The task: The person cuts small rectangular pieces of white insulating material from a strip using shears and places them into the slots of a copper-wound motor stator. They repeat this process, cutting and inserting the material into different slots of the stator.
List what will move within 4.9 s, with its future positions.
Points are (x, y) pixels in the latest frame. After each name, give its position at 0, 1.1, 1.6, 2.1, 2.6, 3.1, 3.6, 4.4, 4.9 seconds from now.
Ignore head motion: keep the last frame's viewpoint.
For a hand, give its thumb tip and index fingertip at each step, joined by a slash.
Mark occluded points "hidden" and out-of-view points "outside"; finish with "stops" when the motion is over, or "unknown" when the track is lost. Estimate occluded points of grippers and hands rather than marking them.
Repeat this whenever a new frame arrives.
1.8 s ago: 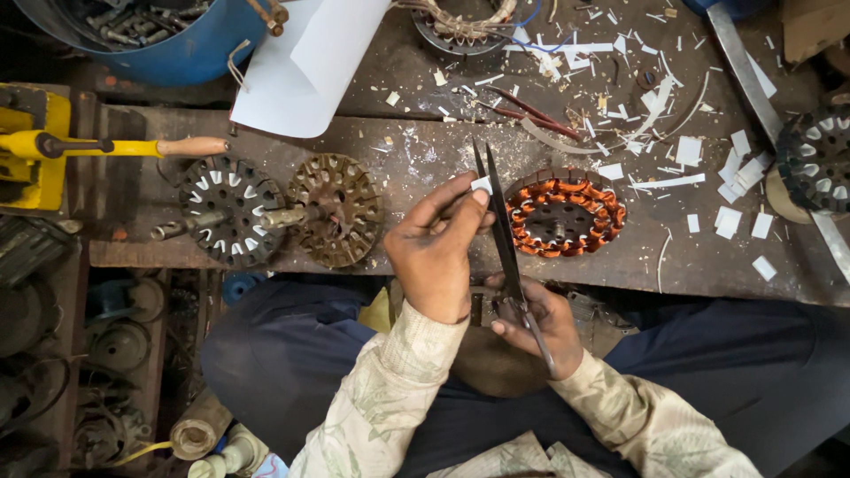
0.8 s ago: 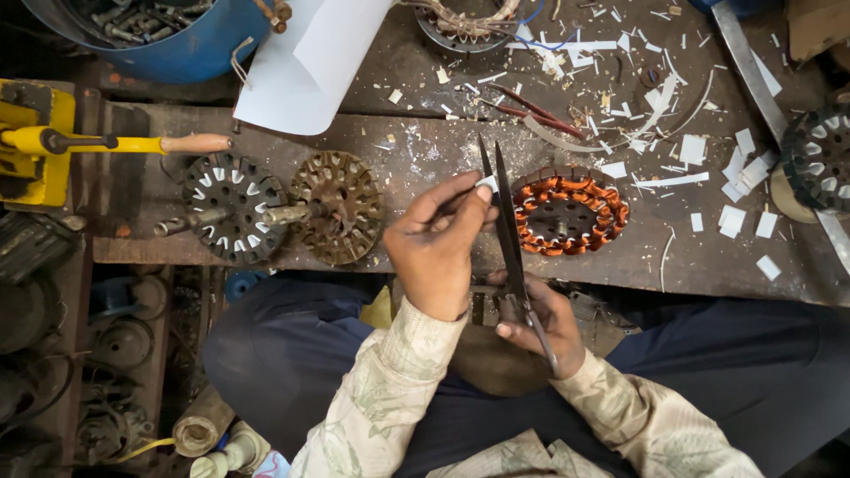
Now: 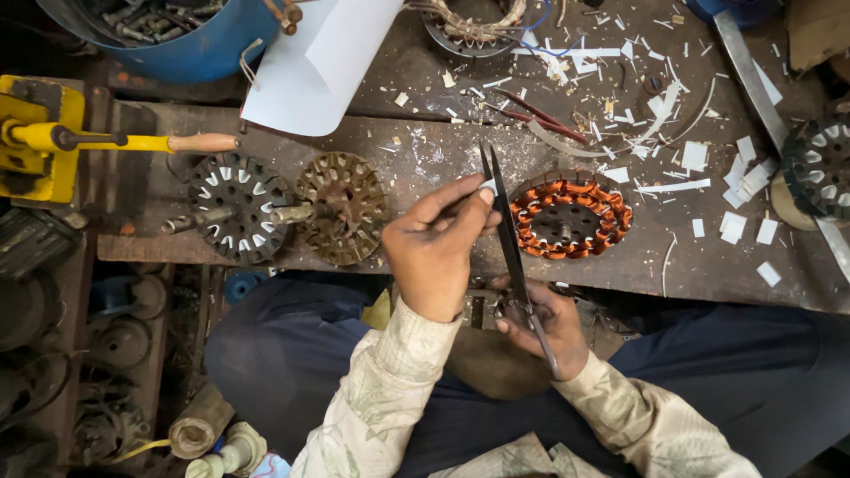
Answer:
large metal shears: (514, 266) (640, 184) stops
small white insulation piece: (487, 189) (524, 208) (563, 238) (597, 284) (575, 280) (607, 281) (583, 277) (570, 277) (597, 213)
left hand: (481, 198)/(478, 179) (519, 217)/(522, 194) (555, 244)/(555, 223) (581, 288)/(591, 277) (566, 276)/(564, 271) (565, 279)/(564, 264) (570, 280)/(576, 269) (566, 269)/(560, 270) (552, 230)/(546, 201)
right hand: (500, 327)/(497, 284) (638, 237)/(668, 208) (586, 252)/(591, 223) (597, 300)/(613, 287) (590, 291)/(594, 274) (604, 285)/(618, 272) (589, 292)/(598, 275) (577, 290)/(594, 271) (606, 229)/(617, 218)

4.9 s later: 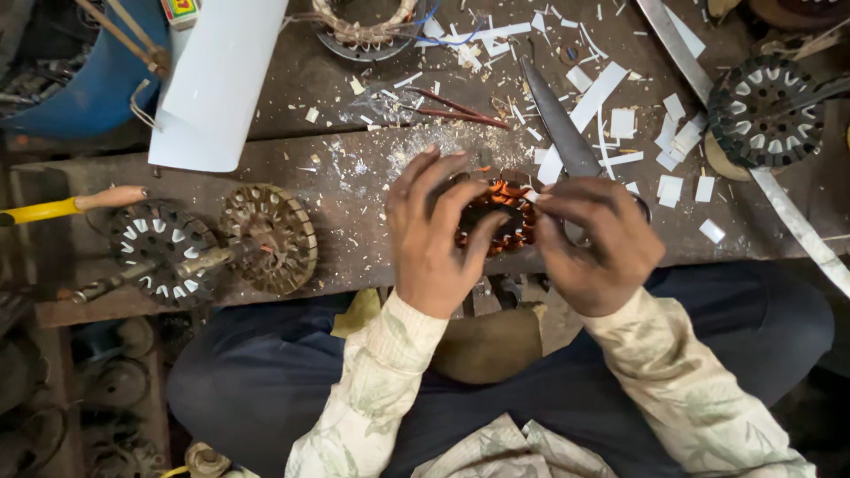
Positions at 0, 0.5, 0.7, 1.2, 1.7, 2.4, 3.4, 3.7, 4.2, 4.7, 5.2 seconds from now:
copper-wound stator with shaft: (494, 215) (508, 220) (509, 222) (504, 228) (510, 234) (511, 238) (503, 234) (500, 236) (508, 260) stops
small white insulation piece: (531, 195) (528, 225) (527, 232) (529, 236) (530, 239) (531, 242) (516, 241) (515, 241) (523, 265) (529, 269) (529, 259)
left hand: (490, 218)/(472, 192) (495, 239)/(506, 220) (496, 241)/(506, 227) (488, 249)/(510, 237) (491, 265)/(513, 242) (497, 267)/(514, 247) (506, 248)/(471, 240) (510, 253)/(465, 247) (508, 280)/(493, 235) (517, 294)/(517, 254) (513, 279)/(518, 241)
right hand: (545, 210)/(551, 199) (539, 244)/(538, 230) (537, 247)/(540, 234) (534, 249)/(546, 238) (544, 254)/(539, 240) (543, 262)/(538, 243) (526, 249)/(537, 225) (526, 250)/(539, 234) (532, 277)/(543, 248) (529, 288)/(557, 258) (532, 271)/(553, 247)

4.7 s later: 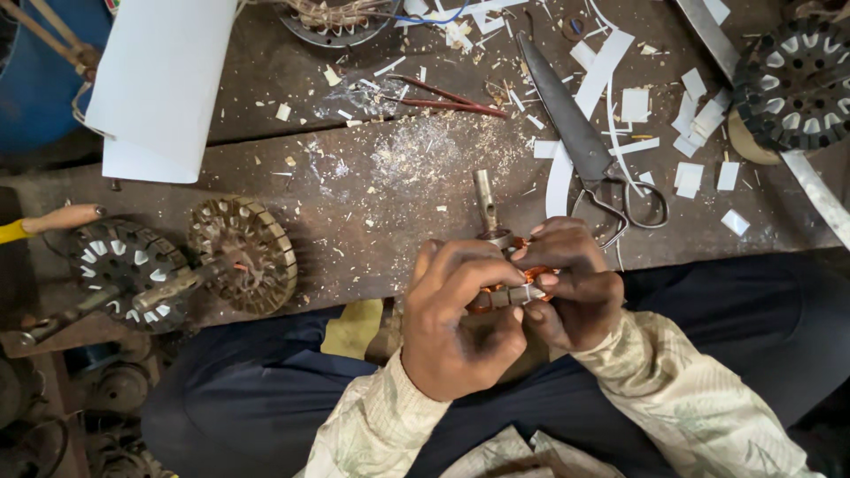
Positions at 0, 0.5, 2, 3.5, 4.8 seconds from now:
large metal shears: (587, 149) (587, 149) (587, 149) (587, 149) (625, 271)
copper-wound stator with shaft: (505, 291) (506, 289) (494, 266) (502, 251) (554, 270)
long white insulation strip: (586, 98) (586, 98) (586, 98) (586, 98) (633, 25)
left hand: (513, 320)/(512, 278) (508, 305)/(513, 266) (487, 283)/(495, 224) (481, 221)/(456, 210) (545, 122)/(536, 91)
right hand: (528, 311)/(557, 280) (531, 294)/(553, 267) (526, 281)/(527, 269) (610, 220)/(637, 201) (641, 365)/(578, 260)

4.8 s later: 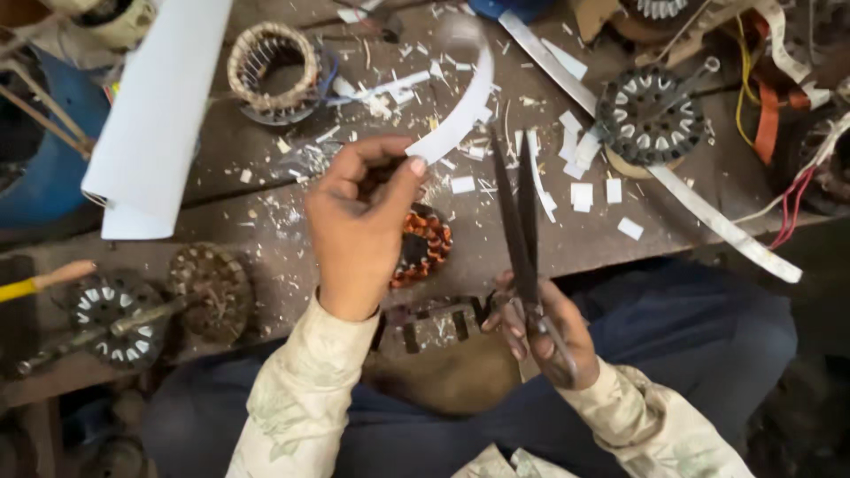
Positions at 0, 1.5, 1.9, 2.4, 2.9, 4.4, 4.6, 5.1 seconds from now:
large metal shears: (526, 272) (528, 231) (498, 264) (498, 262) (496, 269) (460, 181) stops
long white insulation strip: (471, 104) (539, 180) stops
small white insulation piece: hidden (440, 174) (456, 180) (448, 182) (444, 180) hidden (453, 283) (466, 319)
left hand: (414, 164)/(408, 147) (431, 179)/(430, 155) (446, 197)/(438, 173) (441, 196)/(435, 172) (438, 198)/(432, 175) (401, 259)/(400, 245) (430, 289)/(437, 276) (457, 323)/(462, 311)
right hand: (545, 343)/(503, 276) (512, 290)/(502, 245) (487, 338)/(481, 281) (490, 331)/(482, 282) (489, 337)/(477, 278) (485, 252)/(483, 220) (470, 299)/(468, 278) (470, 331)/(470, 318)

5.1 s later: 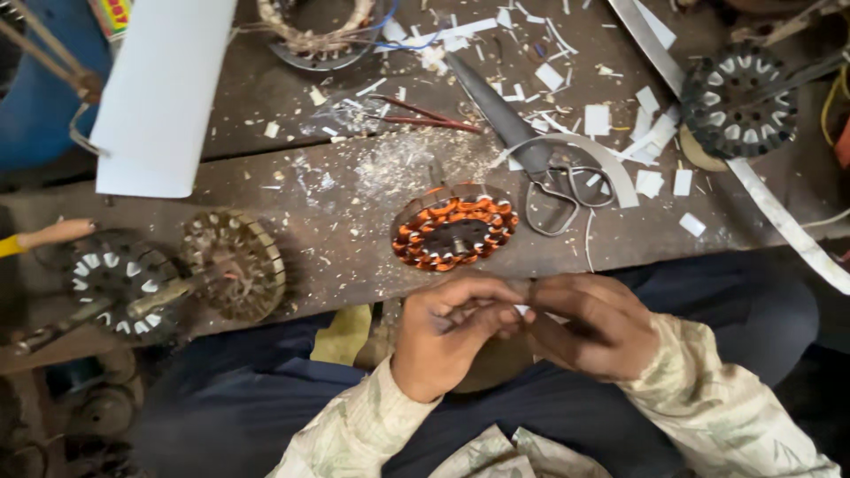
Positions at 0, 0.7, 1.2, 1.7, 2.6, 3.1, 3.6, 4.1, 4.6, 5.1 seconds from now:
copper-wound stator with shaft: (454, 228) (454, 228) (454, 228) (454, 228) (454, 228) (471, 219) (483, 242) stops
small white insulation piece: (522, 311) (514, 315) (531, 293) (516, 290) (528, 262) (481, 201) (503, 254) (504, 263) stops
left hand: (509, 313)/(515, 298) (512, 314)/(509, 306) (527, 304)/(513, 274) (505, 291)/(507, 281) (492, 268)/(482, 248) (464, 218)/(452, 199) (481, 270)/(479, 259) (483, 276)/(482, 264) stops
right hand: (524, 324)/(532, 315) (533, 328)/(536, 309) (546, 294)/(539, 275) (533, 300)/(535, 280) (533, 268)/(544, 246) (498, 221)/(492, 198) (507, 268)/(516, 252) (507, 276)/(517, 266) stops

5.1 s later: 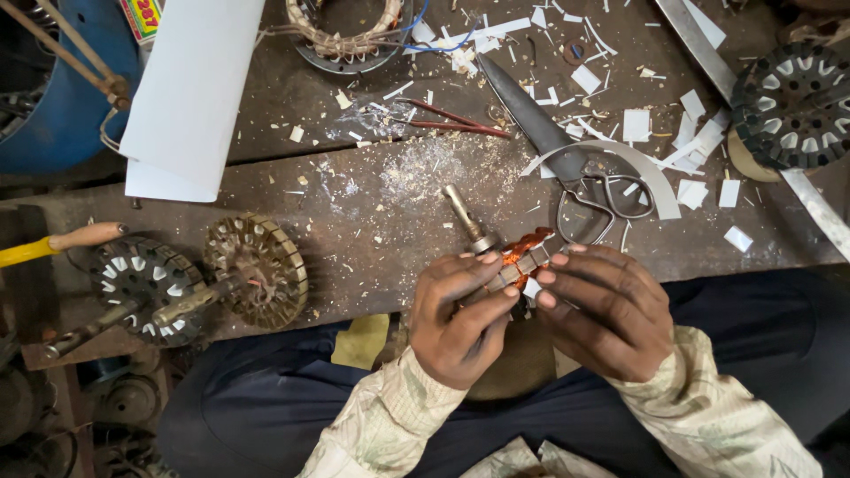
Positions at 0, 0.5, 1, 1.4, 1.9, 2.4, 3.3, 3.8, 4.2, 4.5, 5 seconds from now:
copper-wound stator with shaft: (506, 268) (506, 269) (509, 271) (510, 272) (515, 272) (515, 273) (510, 269) (498, 262) (500, 264) (501, 265) (503, 300)
small white insulation piece: (531, 288) (530, 287) (535, 280) (538, 282) (544, 279) (548, 281) (526, 271) (515, 266) (516, 268) (518, 265) (530, 301)
left hand: (507, 299)/(510, 292) (507, 299)/(507, 292) (497, 299)/(514, 286) (509, 294)/(519, 288) (530, 297)/(531, 287) (527, 299)/(532, 290) (504, 286)/(502, 280) (510, 278)/(486, 262) (510, 284)/(479, 270) (511, 283)/(475, 279) (524, 342)/(503, 292)
right hand: (531, 304)/(543, 295) (531, 308)/(542, 295) (543, 302)/(552, 277) (541, 304)/(556, 284) (550, 303)/(555, 276) (553, 306)/(562, 279) (554, 297)/(541, 266) (530, 276)/(531, 248) (530, 277)/(535, 263) (527, 275)/(538, 265) (535, 323)/(551, 277)

